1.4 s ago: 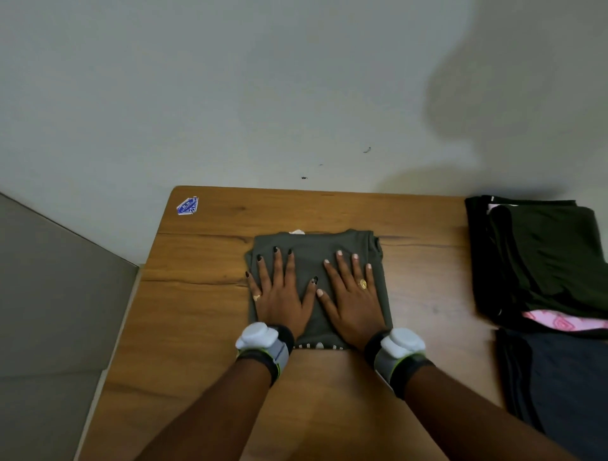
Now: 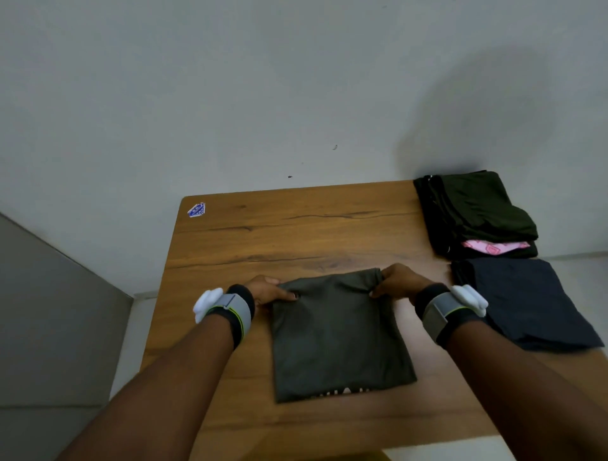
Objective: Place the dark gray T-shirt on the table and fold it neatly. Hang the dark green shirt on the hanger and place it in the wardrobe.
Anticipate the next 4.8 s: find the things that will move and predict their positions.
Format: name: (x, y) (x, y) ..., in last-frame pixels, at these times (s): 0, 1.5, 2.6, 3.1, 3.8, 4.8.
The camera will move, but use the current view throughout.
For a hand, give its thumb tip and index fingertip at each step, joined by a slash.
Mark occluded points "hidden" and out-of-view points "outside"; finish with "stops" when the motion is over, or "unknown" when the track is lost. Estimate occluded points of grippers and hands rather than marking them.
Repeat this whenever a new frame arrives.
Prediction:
dark gray T-shirt with white lettering: (340, 335) (604, 215) (559, 295) (554, 297) (499, 276) (499, 276)
left hand: (299, 297)/(286, 288) (517, 241)/(534, 226) (524, 317)/(508, 285) (504, 313)/(488, 275) (293, 363)/(271, 332) outside
right hand: (373, 298)/(381, 294) outside (552, 274)/(536, 270) (515, 293)/(512, 274) (349, 320)/(354, 301) outside

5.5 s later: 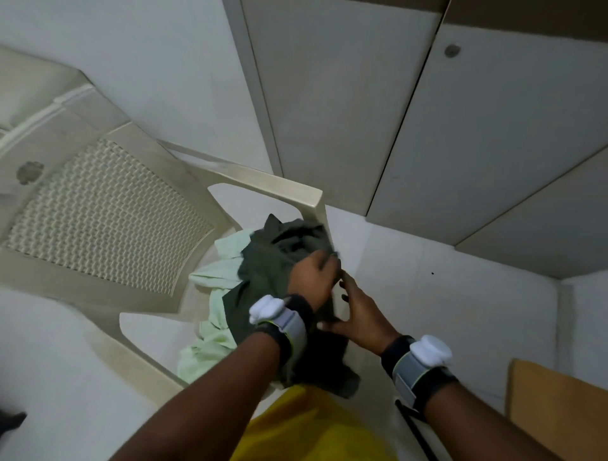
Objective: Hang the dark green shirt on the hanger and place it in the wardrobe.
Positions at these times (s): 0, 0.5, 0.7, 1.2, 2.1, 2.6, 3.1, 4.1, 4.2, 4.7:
dark green collared shirt: (285, 295) (393, 302) (510, 367) outside outside outside outside outside hidden hidden
left hand: (336, 257)/(329, 274) (334, 220)/(322, 206) (432, 284)/(440, 271) outside outside outside outside unknown
right hand: (319, 320)/(333, 276) (469, 253)/(461, 239) outside unknown

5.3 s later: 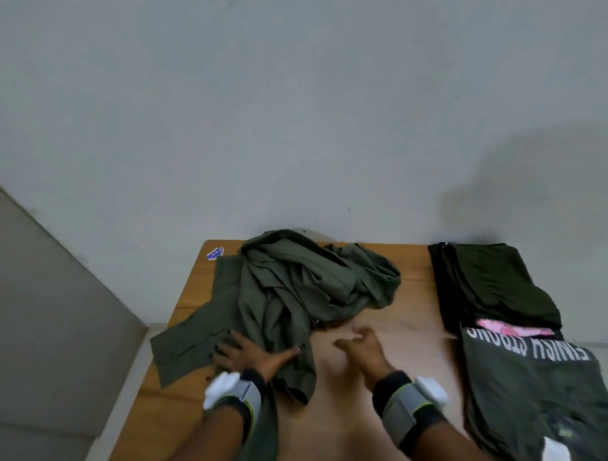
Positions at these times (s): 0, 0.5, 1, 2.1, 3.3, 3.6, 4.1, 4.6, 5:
dark green collared shirt: (280, 304) (320, 328) (291, 339) (316, 341) (312, 334) (309, 326) (323, 356) (322, 320) (308, 323)
left hand: (300, 343)/(230, 331) (296, 327)/(305, 328) (237, 310)/(252, 303) (309, 397)/(298, 408) (253, 291)/(231, 277) (324, 335)/(321, 313) (311, 288)/(300, 285) (265, 250)/(262, 240) (322, 355)/(317, 338)
right hand: (336, 344)/(348, 336) (348, 316)/(338, 322) (340, 293)/(345, 282) (345, 347)/(353, 353) (371, 288)/(385, 273) (331, 292)/(328, 276) (355, 278)/(360, 266) (391, 231)/(397, 215) (323, 339)/(326, 322)

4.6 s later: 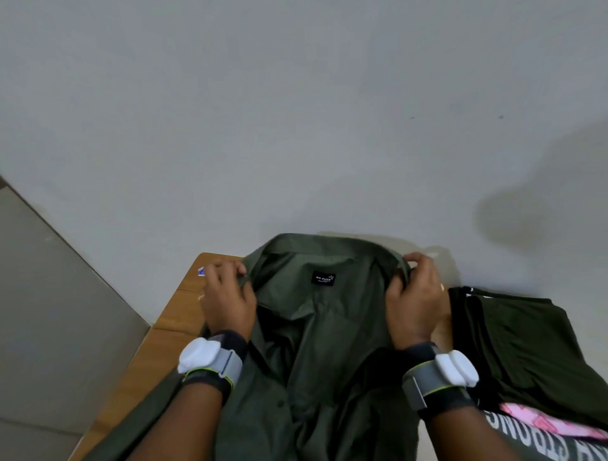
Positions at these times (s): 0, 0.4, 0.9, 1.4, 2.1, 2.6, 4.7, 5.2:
dark green collared shirt: (313, 361) (302, 357) (302, 357) (302, 357) hidden hidden hidden hidden
left hand: (245, 283)/(241, 272) (301, 413)/(301, 387) (246, 436)/(254, 397) outside unknown
right hand: (399, 278)/(409, 259) (303, 395)/(313, 371) (278, 391)/(297, 358) outside/(48, 431) unknown

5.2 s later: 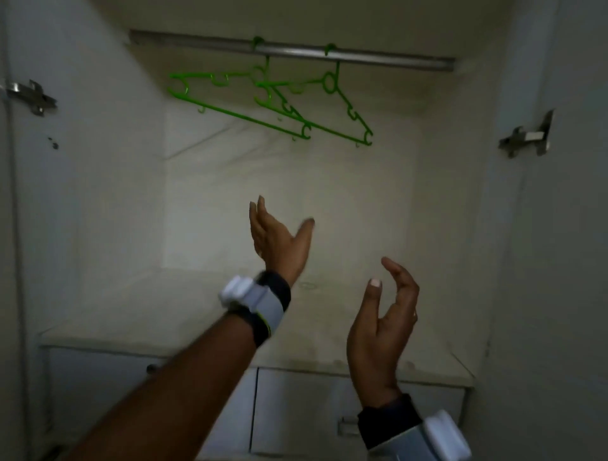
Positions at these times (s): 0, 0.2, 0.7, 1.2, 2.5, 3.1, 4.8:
green plastic hanger: (242, 100) (242, 100) (231, 90) (260, 76) (294, 161) (312, 231) hidden
green plastic hanger: (321, 109) (321, 109) (318, 102) (335, 68) (375, 127) (342, 208) hidden
left hand: (310, 218)/(260, 198) (260, 137)/(232, 155) (228, 92)/(211, 95) (243, 59)/(248, 52) (307, 100)/(311, 97) (329, 177)/(333, 174) unknown
right hand: (379, 281)/(386, 263) (335, 207)/(337, 194) (268, 137)/(283, 99) (307, 76)/(308, 72) (386, 79)/(379, 81) (349, 176)/(341, 180) unknown

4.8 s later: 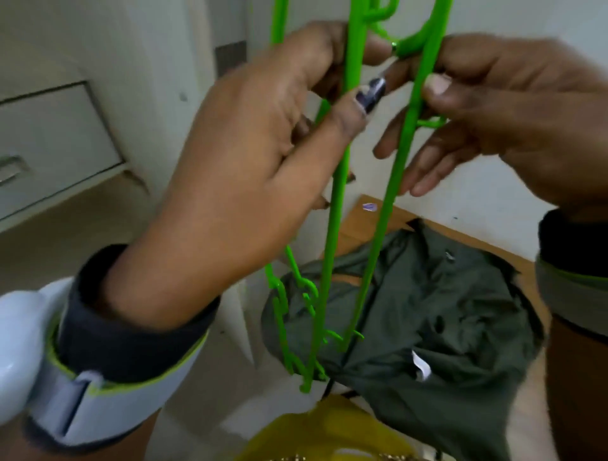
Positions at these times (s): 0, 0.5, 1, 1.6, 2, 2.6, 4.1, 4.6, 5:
dark green collared shirt: (427, 328) (427, 328) (427, 328) (427, 328) (427, 328) (427, 328) (431, 305) (432, 292) (428, 292)
green plastic hanger: (318, 190) (560, 220) (464, 306) (457, 306) (457, 311) (465, 309) (499, 278) (470, 275) (461, 265)
green plastic hanger: (375, 204) outside (546, 306) (490, 323) (519, 302) outside outside stops
left hand: (368, 96)/(367, 75) (556, 194)/(587, 177) (430, 319)/(428, 318) (415, 298)/(417, 297) (400, 293)/(404, 297) (415, 287)/(413, 293) (411, 212)/(407, 212) (443, 265)/(438, 261) (442, 232)/(419, 233)
right hand: (426, 81)/(377, 88) outside (492, 301)/(482, 292) (512, 316)/(518, 312) (548, 309)/(555, 310) outside (528, 283)/(528, 281) (485, 269)/(485, 266) (493, 254)/(492, 253)

